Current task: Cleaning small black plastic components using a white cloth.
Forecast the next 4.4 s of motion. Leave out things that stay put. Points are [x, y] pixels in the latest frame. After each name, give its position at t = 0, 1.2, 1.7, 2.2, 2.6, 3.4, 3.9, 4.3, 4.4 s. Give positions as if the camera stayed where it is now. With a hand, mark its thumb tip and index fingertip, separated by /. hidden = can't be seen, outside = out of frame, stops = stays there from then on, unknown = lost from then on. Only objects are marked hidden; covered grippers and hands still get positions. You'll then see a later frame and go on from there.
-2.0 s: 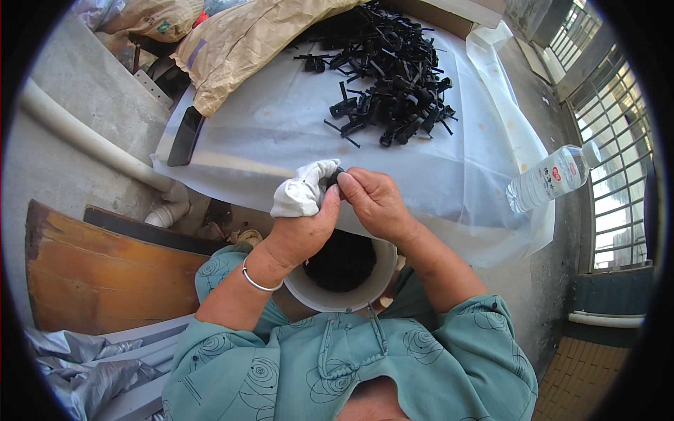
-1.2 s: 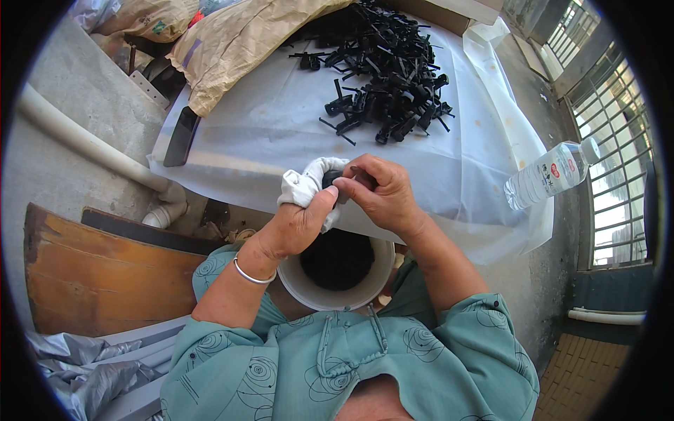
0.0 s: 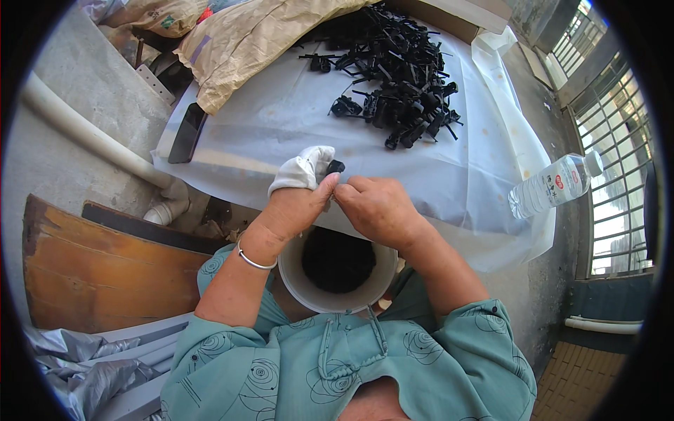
white cloth: [300, 171] [296, 172] [302, 174] [313, 182] [321, 190] [316, 182] [315, 171] [314, 179] [313, 180]
black plastic component: [334, 169] [326, 166] [329, 173] [340, 180] [346, 184] hidden hidden hidden hidden
black plastic component: hidden hidden hidden hidden hidden [371, 159] [356, 162] [355, 170] [352, 169]
small metal blade tool: hidden [349, 188] [377, 179] hidden hidden hidden hidden hidden hidden
left hand: [331, 174]/[330, 154] [332, 176]/[329, 156] [330, 181]/[345, 163] [343, 192]/[350, 175] [346, 198]/[352, 178] [353, 186]/[351, 160] [348, 165]/[347, 152] [354, 182]/[355, 159] [353, 183]/[353, 160]
right hand: [343, 194]/[348, 190] [350, 187]/[352, 188] [359, 191]/[361, 182] [354, 184]/[361, 189] [348, 188]/[356, 201] [374, 168]/[378, 154] [352, 196]/[351, 180] [367, 170]/[372, 175] [362, 177]/[368, 184]

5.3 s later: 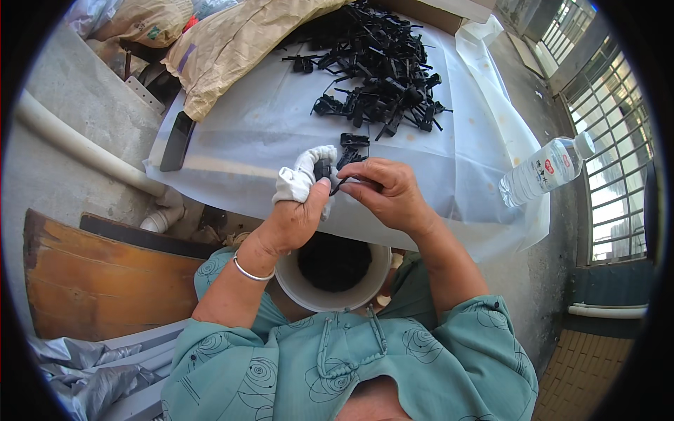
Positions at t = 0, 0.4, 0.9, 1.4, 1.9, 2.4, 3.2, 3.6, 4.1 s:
white cloth: [298, 179] [303, 184] [288, 190] [300, 178] [302, 186] [292, 176] [309, 191] [290, 195] [290, 172]
black plastic component: [351, 156] [351, 156] [351, 156] [336, 171] [340, 178] [323, 168] [333, 183] [330, 203] hidden
left hand: [325, 176]/[329, 155] [331, 192]/[339, 170] [329, 194]/[327, 179] [335, 181]/[331, 162] [338, 188]/[337, 170] [330, 180]/[327, 156] [334, 194]/[341, 172] [332, 205]/[333, 177] [309, 174]/[312, 170]
right hand: [345, 186]/[349, 177] [339, 187]/[347, 190] [366, 169]/[374, 166] [347, 189]/[352, 189] [344, 180]/[348, 193] [345, 184]/[348, 188] [337, 188]/[346, 199] [368, 167]/[379, 177] [376, 149]/[369, 136]

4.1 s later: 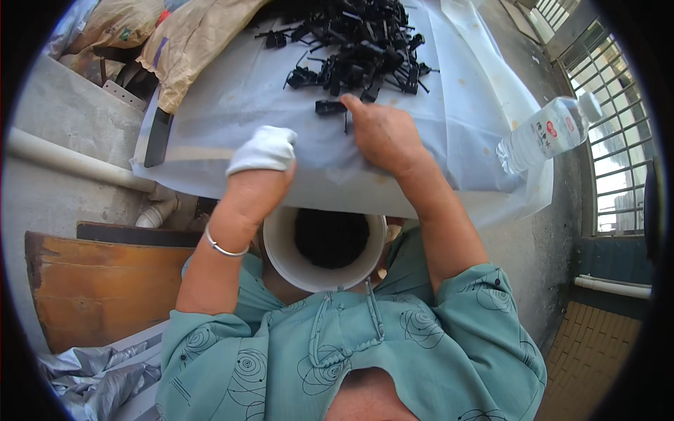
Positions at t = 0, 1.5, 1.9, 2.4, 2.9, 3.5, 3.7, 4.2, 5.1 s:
white cloth: [265, 151] [275, 166] [264, 163] [274, 164] [277, 171] [350, 48] [321, 82] [253, 59] [248, 166]
black plastic component: [330, 107] [309, 155] [289, 150] [297, 154] [296, 159] hidden hidden hidden hidden
bunch of black plastic components: hidden [333, 70] [333, 70] [333, 70] [333, 70] [353, 70] [344, 99] [320, 98] [320, 98]
black plastic component: hidden hidden hidden hidden hidden hidden hidden [395, 93] [292, 173]
left hand: [285, 150]/[288, 145] [314, 166]/[311, 142] [303, 159]/[294, 133] [302, 162]/[309, 138] [303, 173]/[305, 153] [370, 70]/[370, 60] [356, 95]/[362, 83] [304, 65]/[315, 42] [291, 169]/[290, 156]
right hand: [356, 116]/[348, 104] [317, 158]/[326, 169] [313, 159]/[317, 168] [313, 162]/[322, 165] [305, 165]/[314, 179] [347, 168]/[358, 178] [371, 140]/[382, 147] [390, 104]/[404, 102] [315, 183]/[297, 167]

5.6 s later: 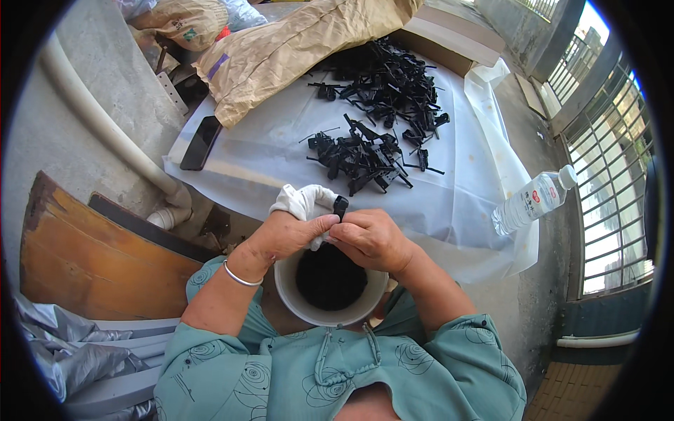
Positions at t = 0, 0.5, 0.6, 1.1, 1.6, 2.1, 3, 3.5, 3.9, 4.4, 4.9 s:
white cloth: [300, 202] [303, 201] [308, 206] [310, 214] [306, 196] [315, 212] [305, 193] [302, 186] [310, 205] [308, 209] [317, 201]
black plastic component: [340, 207] [338, 203] [345, 206] [339, 208] [327, 192] [337, 208] hidden hidden hidden hidden hidden
black plastic component: hidden hidden hidden hidden hidden hidden [344, 177] [334, 185] [351, 201] [340, 204] [341, 203]
left hand: [334, 219]/[336, 205] [338, 209]/[340, 187] [343, 216]/[345, 192] [341, 216]/[340, 194] [333, 201]/[337, 183] [339, 217]/[345, 200] [332, 194]/[343, 193] [331, 186]/[333, 172] [348, 214]/[351, 194] [342, 210]/[342, 189] [340, 205]/[349, 187]
right hand: [333, 236]/[337, 233] [345, 218]/[360, 216] [344, 216]/[358, 214] [342, 208]/[346, 221] [353, 216]/[354, 207] [343, 211]/[351, 219] [368, 167]/[361, 166] [338, 217]/[347, 205] [353, 199]/[362, 209] [345, 201]/[342, 216] [351, 209]/[357, 207]

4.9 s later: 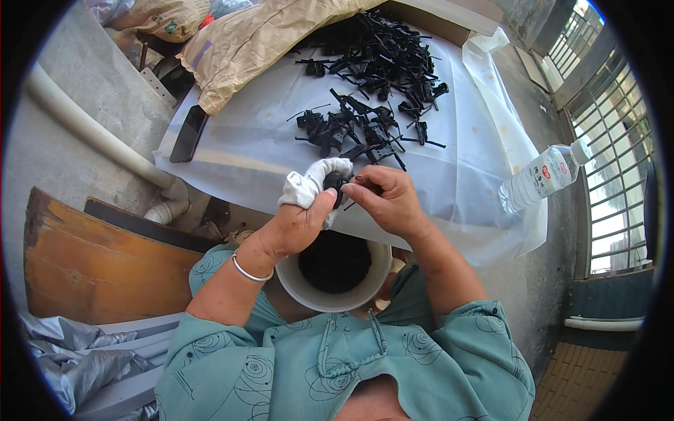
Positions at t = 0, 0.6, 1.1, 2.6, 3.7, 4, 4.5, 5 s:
white cloth: [307, 184] [308, 210] [310, 211] [307, 190] [311, 192] [310, 191] [309, 191] [310, 206]
black plastic component: [334, 184] [330, 200] [330, 199] hidden hidden hidden hidden hidden
black plastic component: [351, 155] [351, 155] [351, 155] [346, 200] [336, 191] [333, 191] [332, 190] [338, 215]
left hand: [332, 187]/[342, 167] [331, 214]/[338, 191] [332, 211]/[337, 187] [341, 192]/[346, 183] [334, 197]/[343, 175] [336, 202]/[343, 181] [336, 201]/[342, 185] [342, 215]/[345, 192]
right hand: [345, 191]/[352, 187] [334, 203]/[339, 216] [334, 196]/[340, 213] [346, 184]/[358, 190] [346, 198]/[351, 197] [344, 197]/[352, 198] [345, 196]/[351, 205] [376, 170]/[381, 167]

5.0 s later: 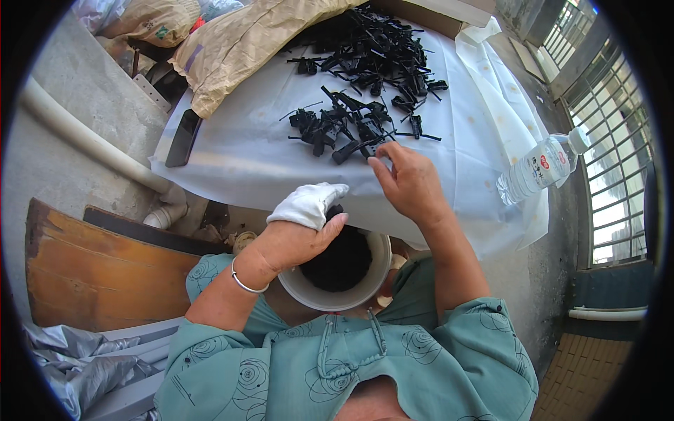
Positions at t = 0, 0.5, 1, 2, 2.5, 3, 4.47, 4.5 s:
white cloth: [306, 204] [306, 181] [308, 173] [294, 167] [287, 176] [285, 179] [296, 200] [298, 197]
black plastic component: hidden [344, 172] [348, 171] [326, 165] [319, 179] [328, 176] [326, 190] [328, 186]
small metal blade tool: hidden [362, 180] [375, 167] [403, 140] hidden hidden hidden hidden
left hand: [339, 212]/[342, 189] [342, 183]/[340, 159] [339, 175]/[340, 158] [343, 170]/[333, 147] [325, 174]/[321, 169] [326, 185]/[324, 171] [331, 195]/[329, 169] [332, 193]/[329, 168]
right hand: [372, 166]/[378, 163] [347, 186]/[353, 174] [336, 202]/[333, 190] [377, 142]/[380, 144] [329, 210]/[324, 201] [320, 222]/[316, 211] [334, 187]/[343, 199] [335, 186]/[343, 198]

